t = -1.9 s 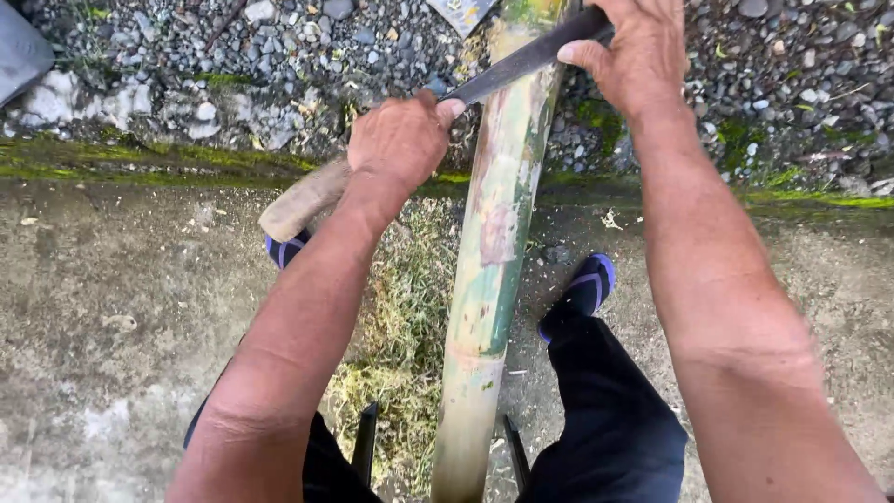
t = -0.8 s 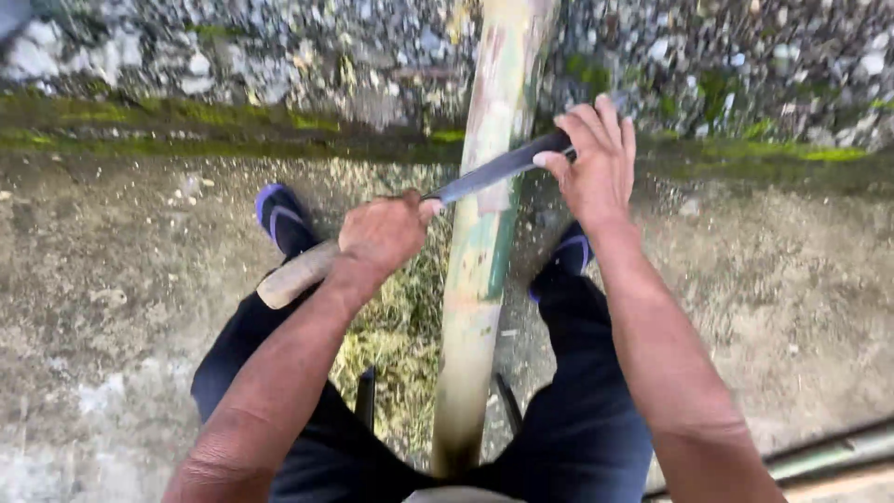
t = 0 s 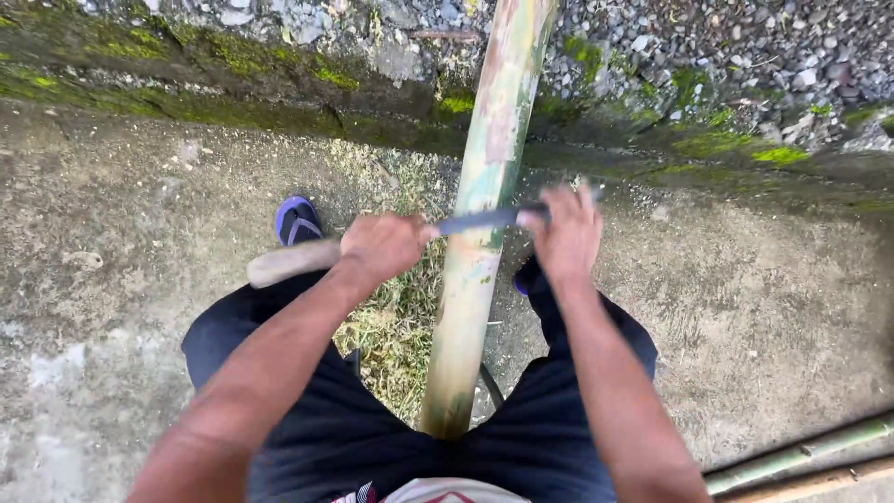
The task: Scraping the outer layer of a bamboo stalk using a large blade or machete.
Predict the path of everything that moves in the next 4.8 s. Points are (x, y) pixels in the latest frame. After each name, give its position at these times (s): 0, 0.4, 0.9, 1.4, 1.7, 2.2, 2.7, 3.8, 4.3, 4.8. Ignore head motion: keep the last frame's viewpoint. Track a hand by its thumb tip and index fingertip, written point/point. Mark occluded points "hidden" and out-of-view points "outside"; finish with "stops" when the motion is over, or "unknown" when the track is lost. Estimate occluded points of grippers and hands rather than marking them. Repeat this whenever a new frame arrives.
machete with wooden handle: (439, 228) (430, 228) (444, 182) (441, 211) (445, 222) (444, 180) (440, 209) (436, 238) (450, 194) (453, 260)
left hand: (435, 227)/(415, 230) (437, 230)/(403, 231) (425, 195)/(411, 199) (431, 224)/(413, 227) (434, 232)/(415, 239) (425, 199)/(404, 204) (427, 237)/(411, 238) (431, 235)/(393, 250) (443, 200)/(402, 213) (452, 260)/(422, 256)
right hand: (520, 220)/(541, 197) (517, 242)/(541, 214) (595, 249)/(629, 222) (655, 321)/(704, 310) (639, 323)/(695, 306) (641, 315)/(691, 297) (620, 319)/(666, 300) (526, 253)/(542, 226) (536, 222)/(553, 202) (535, 254)/(554, 235)

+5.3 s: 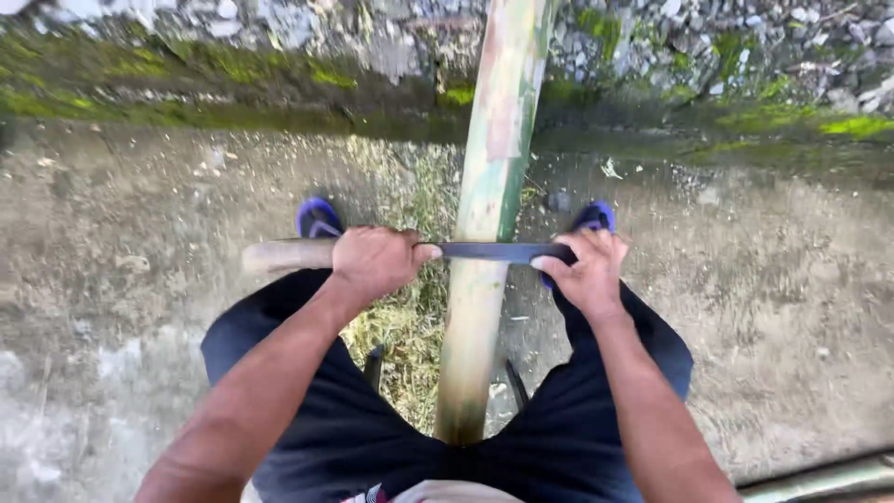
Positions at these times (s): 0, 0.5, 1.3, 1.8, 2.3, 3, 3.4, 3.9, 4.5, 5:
machete with wooden handle: (444, 250) (445, 235) (457, 183) (453, 199) (462, 226) (461, 233) (454, 254) (439, 271) (461, 270) (468, 301)
left hand: (438, 236)/(407, 232) (432, 221)/(397, 229) (441, 191)/(416, 199) (423, 198)/(401, 204) (455, 233)/(422, 233) (439, 242)/(412, 246) (436, 264)/(419, 274) (414, 286)/(410, 273) (434, 271)/(419, 264) (434, 279)/(429, 270)
right hand: (540, 250)/(561, 228) (538, 251)/(562, 234) (547, 197)/(570, 177) (538, 216)/(560, 195) (552, 224)/(574, 212) (539, 250)/(558, 232) (537, 242)/(545, 213) (566, 270)/(564, 251) (586, 270)/(583, 259) (588, 259)/(586, 245)

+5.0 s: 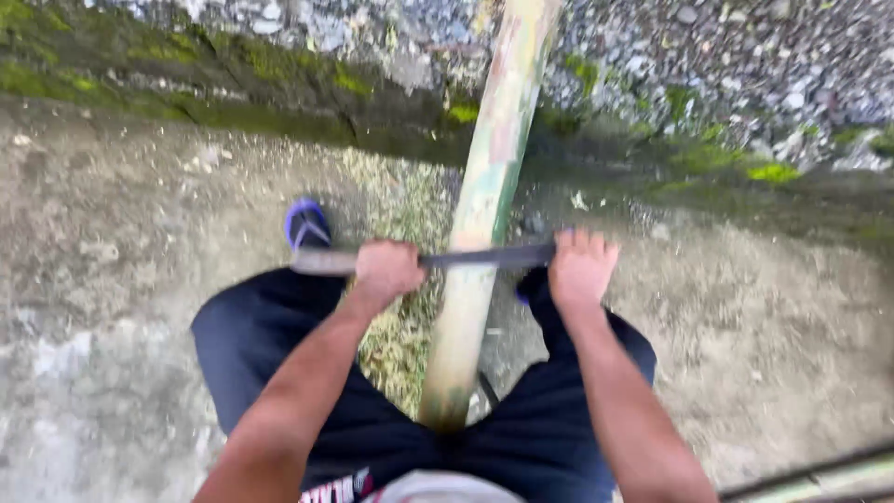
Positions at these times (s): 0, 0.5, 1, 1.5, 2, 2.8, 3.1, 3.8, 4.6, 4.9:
machete with wooden handle: (450, 258) (373, 159) (401, 157) (384, 145) (382, 140) (393, 154) (397, 161) (375, 166) (382, 168) (386, 163)
left hand: (416, 238)/(411, 229) (390, 193)/(385, 214) (399, 202)/(397, 210) (394, 202)/(393, 204) (394, 193)/(395, 200) (410, 199)/(409, 206) (412, 205)/(412, 209) (401, 201)/(402, 204) (407, 197)/(410, 201) (411, 202)/(412, 207)
right hand: (566, 218)/(565, 205) (486, 174)/(506, 123) (439, 274)/(439, 236) (457, 252)/(483, 209) (518, 236)/(529, 216) (490, 228)/(516, 182) (498, 228)/(517, 189) (691, 262)/(636, 226) stops

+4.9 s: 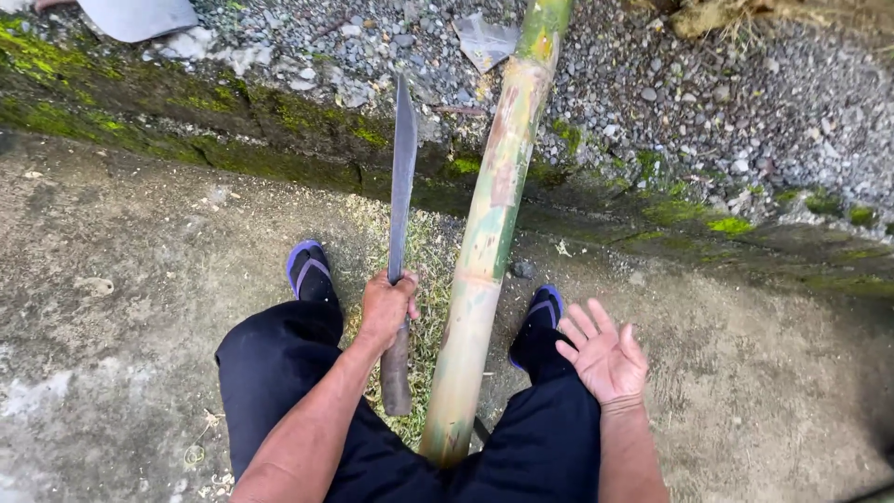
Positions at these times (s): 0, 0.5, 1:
machete with wooden handle: (397, 249) (454, 272) (475, 291)
left hand: (414, 279)/(415, 283) (440, 299)/(433, 304) (441, 316)/(437, 306)
right hand: (633, 326)/(588, 302) (617, 325)/(575, 307) (541, 253)/(525, 271)

